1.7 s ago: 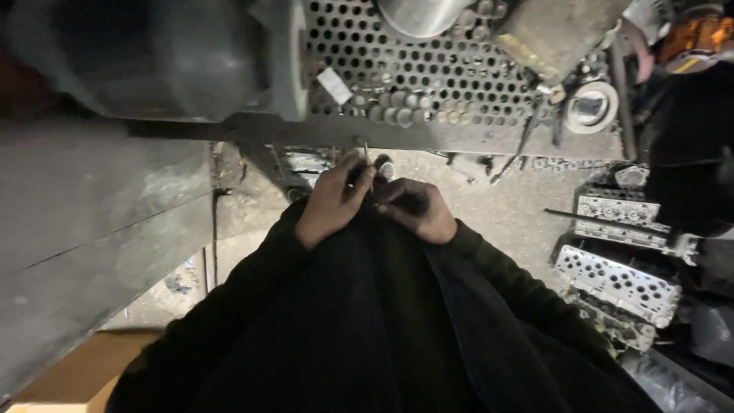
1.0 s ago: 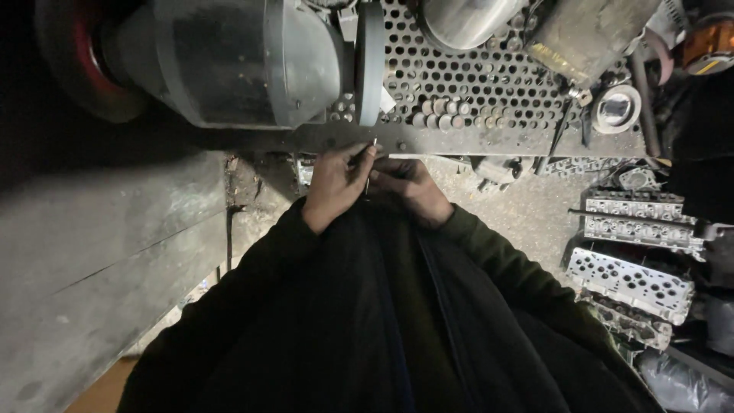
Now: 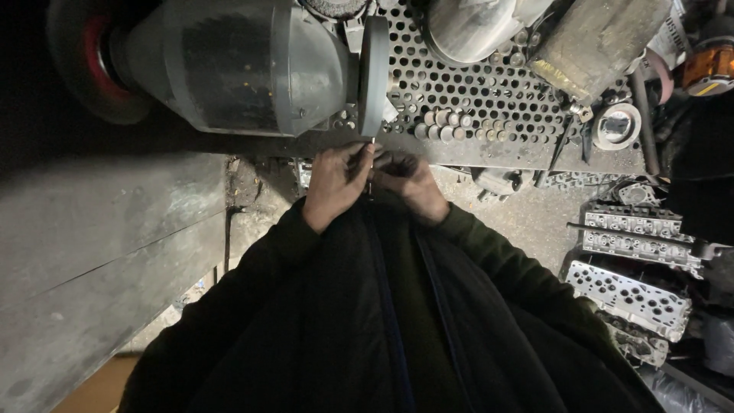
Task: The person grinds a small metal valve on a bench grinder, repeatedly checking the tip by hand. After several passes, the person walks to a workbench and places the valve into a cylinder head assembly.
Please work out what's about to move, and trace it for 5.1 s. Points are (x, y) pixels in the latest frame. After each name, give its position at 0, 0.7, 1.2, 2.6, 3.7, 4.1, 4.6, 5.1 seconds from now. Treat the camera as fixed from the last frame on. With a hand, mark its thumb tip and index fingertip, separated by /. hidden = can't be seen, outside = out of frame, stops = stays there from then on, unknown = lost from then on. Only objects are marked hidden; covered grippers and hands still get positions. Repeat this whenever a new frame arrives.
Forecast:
right hand: (382, 184)/(372, 169) (380, 176)/(376, 169) (371, 171)/(365, 167) (370, 168)/(367, 163) (371, 170)/(375, 167) (372, 168)/(372, 168) (389, 174)/(374, 157) (378, 169)/(367, 160)

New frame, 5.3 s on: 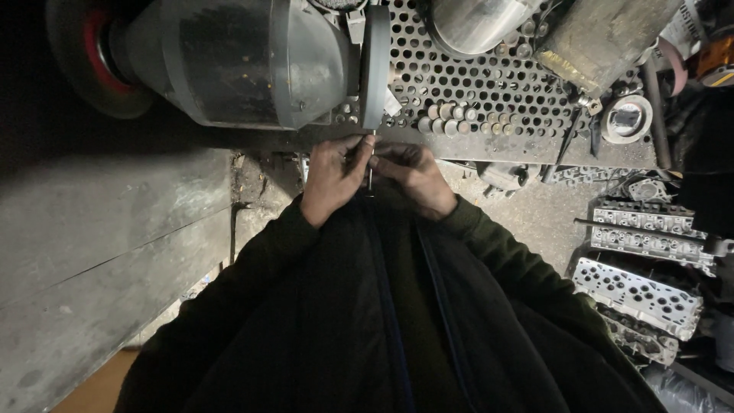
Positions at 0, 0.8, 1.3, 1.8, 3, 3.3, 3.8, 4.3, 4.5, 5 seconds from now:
small metal engine valve: (372, 163) (376, 160) (373, 153) (376, 151) (378, 151) (378, 151) (374, 150) (515, 143) (558, 141) hidden
left hand: (372, 141)/(375, 142) (378, 150)/(379, 145) (371, 154)/(375, 146) (377, 150)/(375, 143) (373, 152)/(375, 145) (374, 155)/(376, 148) (373, 156)/(373, 146) (426, 206)/(415, 202) (450, 233)/(439, 226) (505, 286)/(495, 278)
right hand: (377, 166)/(367, 155) (373, 172)/(367, 159) (372, 168)/(373, 158) (375, 159)/(381, 154) (375, 174)/(371, 163) (375, 160)/(380, 152) (376, 166)/(376, 163) (493, 174)/(491, 171) (563, 142)/(572, 142) (521, 201)/(534, 184)

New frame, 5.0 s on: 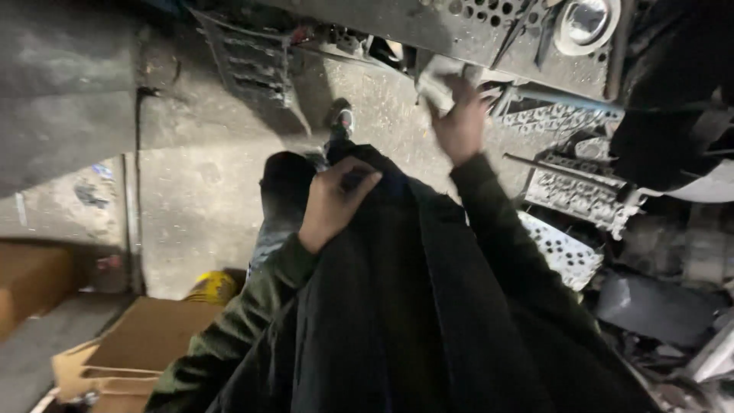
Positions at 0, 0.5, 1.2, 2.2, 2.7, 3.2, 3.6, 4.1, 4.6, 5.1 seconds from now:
small metal engine valve: hidden hidden hidden hidden (268, 194) (207, 140) (186, 114) stops
left hand: (378, 179)/(372, 172) (438, 216)/(418, 205) (463, 228)/(450, 231) (384, 220)/(379, 209) (250, 199)/(258, 179) (195, 120)/(202, 112) (180, 93)/(193, 84) stops
right hand: (422, 98)/(437, 77) (465, 223)/(464, 210) (463, 186)/(458, 178) (414, 251)/(414, 246) (286, 210)/(274, 204) (212, 149)/(204, 138) (184, 131)/(176, 120) (187, 126)/(178, 113) (183, 129)/(173, 114) (188, 131)/(192, 121)

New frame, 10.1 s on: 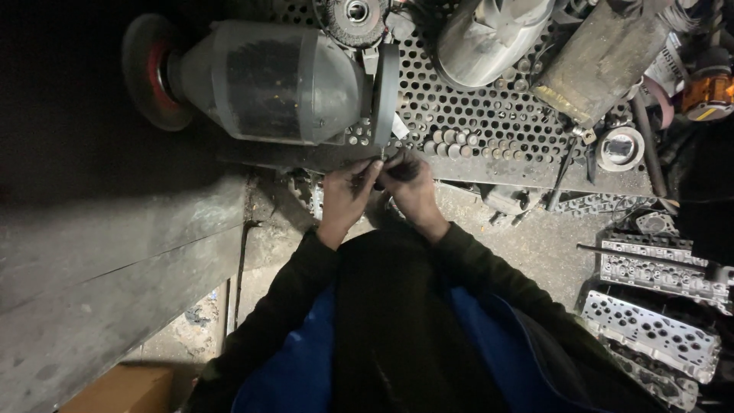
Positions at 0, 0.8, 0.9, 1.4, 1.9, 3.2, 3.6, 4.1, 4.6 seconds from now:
small metal engine valve: (382, 163) (382, 160) (382, 161) (380, 161) (382, 158) (395, 213) (413, 212) (465, 174) (510, 137)
left hand: (378, 164)/(376, 159) (378, 163)/(376, 156) (378, 162)/(378, 157) (375, 162)/(372, 154) (379, 161)/(377, 153) (299, 146)/(308, 145) (352, 177)/(344, 191) (470, 182)/(471, 168) (497, 167)/(509, 140)
right hand: (379, 172)/(385, 171) (378, 171)/(381, 171) (378, 168)/(379, 169) (379, 171)/(376, 164) (380, 166)/(388, 167) (395, 219)/(392, 215) (413, 228)/(411, 220) (508, 182)/(499, 173) (473, 183)/(471, 172)

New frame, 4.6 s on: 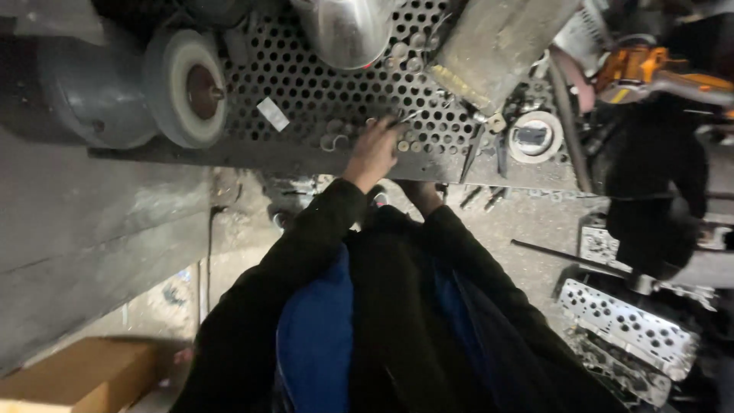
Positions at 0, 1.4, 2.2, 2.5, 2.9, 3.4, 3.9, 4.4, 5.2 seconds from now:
small metal engine valve: (404, 119) hidden hidden hidden hidden hidden hidden hidden (474, 400)
bunch of engine valves: (408, 141) (385, 174) (294, 215) (317, 220) (438, 331) (505, 390) outside outside (419, 335)
left hand: (394, 156)/(402, 123) (402, 191)/(397, 181) (305, 225)/(304, 218) (322, 232)/(320, 213) (450, 334)/(438, 326) (528, 407)/(497, 392) outside outside (426, 348)/(409, 340)
right hand: (393, 170)/(394, 157) (397, 207)/(389, 197) (353, 150)/(356, 139) (338, 260)/(333, 244) (458, 356)/(450, 337) outside/(510, 402) outside outside (467, 405)/(478, 408)

